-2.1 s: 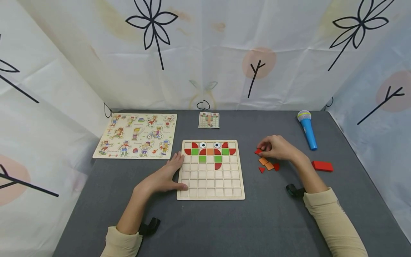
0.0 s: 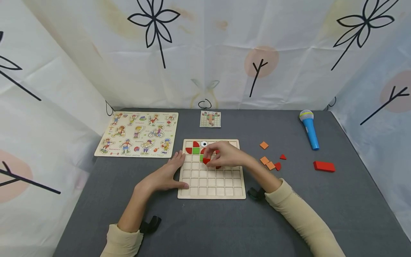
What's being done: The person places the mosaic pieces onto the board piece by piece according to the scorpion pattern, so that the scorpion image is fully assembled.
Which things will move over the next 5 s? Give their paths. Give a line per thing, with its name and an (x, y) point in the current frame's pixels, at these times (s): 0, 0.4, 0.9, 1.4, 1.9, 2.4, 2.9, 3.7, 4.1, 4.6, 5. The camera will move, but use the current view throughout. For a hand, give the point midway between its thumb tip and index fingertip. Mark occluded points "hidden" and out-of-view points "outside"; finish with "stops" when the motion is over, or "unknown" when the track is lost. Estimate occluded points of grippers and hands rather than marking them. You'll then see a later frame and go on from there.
orange square mosaic piece: (264, 145) (264, 145) (264, 145) (264, 145) (264, 145) (264, 145) (264, 145) (259, 145) (242, 148) (219, 156) (213, 158)
right hand: (206, 164) (202, 163) (203, 166) (202, 167) (209, 163) (235, 152) (259, 146) (259, 146) (241, 150) (217, 157) (210, 160)

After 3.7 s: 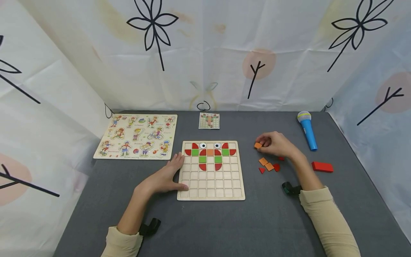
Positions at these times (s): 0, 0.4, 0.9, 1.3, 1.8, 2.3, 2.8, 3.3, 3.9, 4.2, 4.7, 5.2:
orange square mosaic piece: (258, 146) (240, 149) (218, 157) (212, 159) stops
orange square mosaic piece: (263, 161) (263, 161) (263, 161) (263, 161) (263, 161) (263, 161) (263, 161) (263, 161) (246, 159) (232, 163) (216, 167) (211, 168)
right hand: (257, 147) (240, 151) (216, 159) (210, 161) (209, 161) (214, 160) (244, 157) (261, 162) (246, 162) (231, 166) (214, 169) (209, 170)

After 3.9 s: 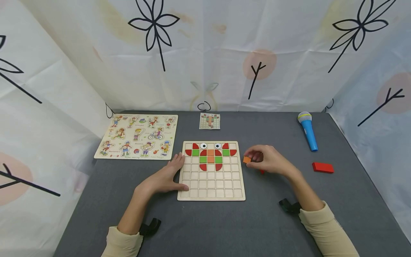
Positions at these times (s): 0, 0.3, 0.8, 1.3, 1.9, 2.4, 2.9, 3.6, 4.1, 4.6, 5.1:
orange square mosaic piece: (247, 160) (233, 163) (216, 168) (211, 168) stops
orange square mosaic piece: (270, 168) (270, 168) (270, 168) (270, 168) (270, 168) (270, 167) (270, 167) (261, 162) (230, 167) (213, 174) (211, 176)
right hand: (246, 162) (232, 166) (214, 170) (209, 170) (219, 168) (249, 168) (266, 168) (259, 164) (228, 170) (211, 176) (209, 178)

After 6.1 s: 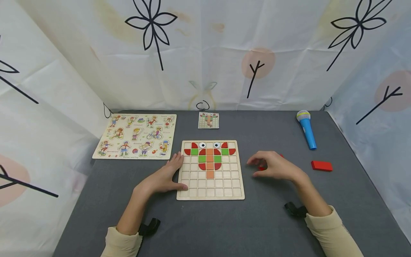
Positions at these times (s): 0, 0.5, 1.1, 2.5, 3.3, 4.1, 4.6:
red quarter-circle mosaic piece: (277, 167) (277, 167) (275, 168) (216, 183) (211, 184) stops
right hand: (251, 171) (271, 171) (274, 170) (214, 185) (210, 187) (216, 183) (248, 171)

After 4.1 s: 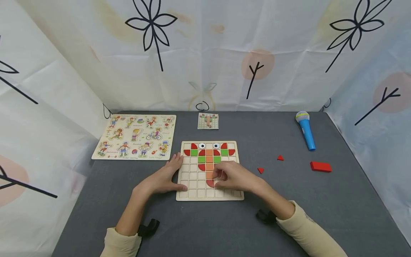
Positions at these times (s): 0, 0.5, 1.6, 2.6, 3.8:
small red triangle mosaic piece: (261, 171) hidden (251, 169) (217, 186) (218, 185)
right hand: (215, 183) (248, 172) (249, 173) (215, 188) (258, 167)

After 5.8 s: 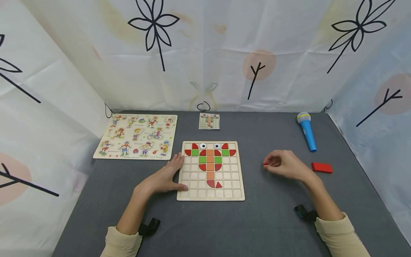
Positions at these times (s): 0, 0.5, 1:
small red triangle mosaic piece: (265, 166) (240, 178) hidden
right hand: (265, 167) (238, 181) unknown

